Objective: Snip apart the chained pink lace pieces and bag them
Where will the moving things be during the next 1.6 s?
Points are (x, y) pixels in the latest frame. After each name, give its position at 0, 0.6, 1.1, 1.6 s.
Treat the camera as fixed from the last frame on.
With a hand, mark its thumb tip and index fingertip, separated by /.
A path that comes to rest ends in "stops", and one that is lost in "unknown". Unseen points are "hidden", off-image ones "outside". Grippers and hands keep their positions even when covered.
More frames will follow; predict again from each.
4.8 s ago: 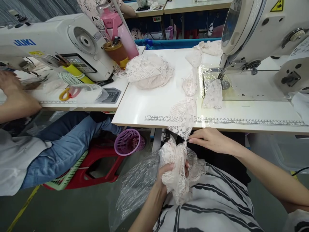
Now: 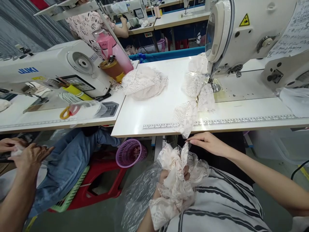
green and black thread snips: (189, 141) (187, 130) (168, 212) (185, 143)
large bunch of pink lace pieces: (175, 180) (169, 171) (171, 176) (172, 181)
chain of pink lace pieces: (191, 100) (195, 91) (189, 96) (183, 99)
left hand: (172, 170)/(179, 173) (164, 151)/(171, 153) unknown
right hand: (190, 141)/(185, 142) (190, 130)/(185, 131) outside/(154, 227) (188, 143)/(183, 144)

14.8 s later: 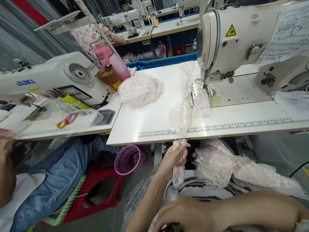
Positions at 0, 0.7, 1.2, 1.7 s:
green and black thread snips: (167, 229) (185, 157) (183, 158) (174, 193)
chain of pink lace pieces: (183, 103) (180, 112) (180, 108) (184, 102)
small bunch of pink lace pieces: (177, 180) (175, 202) (174, 199) (172, 175)
left hand: (186, 143)/(190, 147) (185, 162)/(188, 171) (180, 159)/(188, 168) (175, 147)/(180, 146)
right hand: outside (185, 156)/(185, 166) (183, 158)/(184, 167) (177, 187)/(173, 192)

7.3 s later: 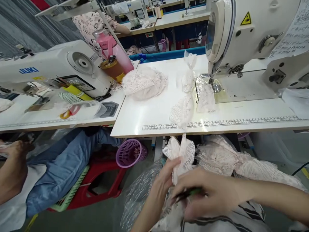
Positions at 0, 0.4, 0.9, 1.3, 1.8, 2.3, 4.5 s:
green and black thread snips: (187, 193) (188, 146) (184, 146) (176, 142) (182, 205) (181, 144) (171, 185)
chain of pink lace pieces: (185, 97) (183, 101) (184, 96) (185, 97) (180, 95) (179, 102) (177, 96)
small bunch of pink lace pieces: (181, 164) (181, 180) (179, 176) (177, 173) (174, 167) (175, 183) (175, 163)
left hand: (184, 157)/(185, 153) (185, 175)/(186, 160) unknown
right hand: (183, 221)/(170, 208) (188, 146)/(188, 155) (186, 145)/(182, 145) (180, 139)/(177, 141) outside/(164, 218) (182, 143)/(182, 152) (172, 187)/(167, 187)

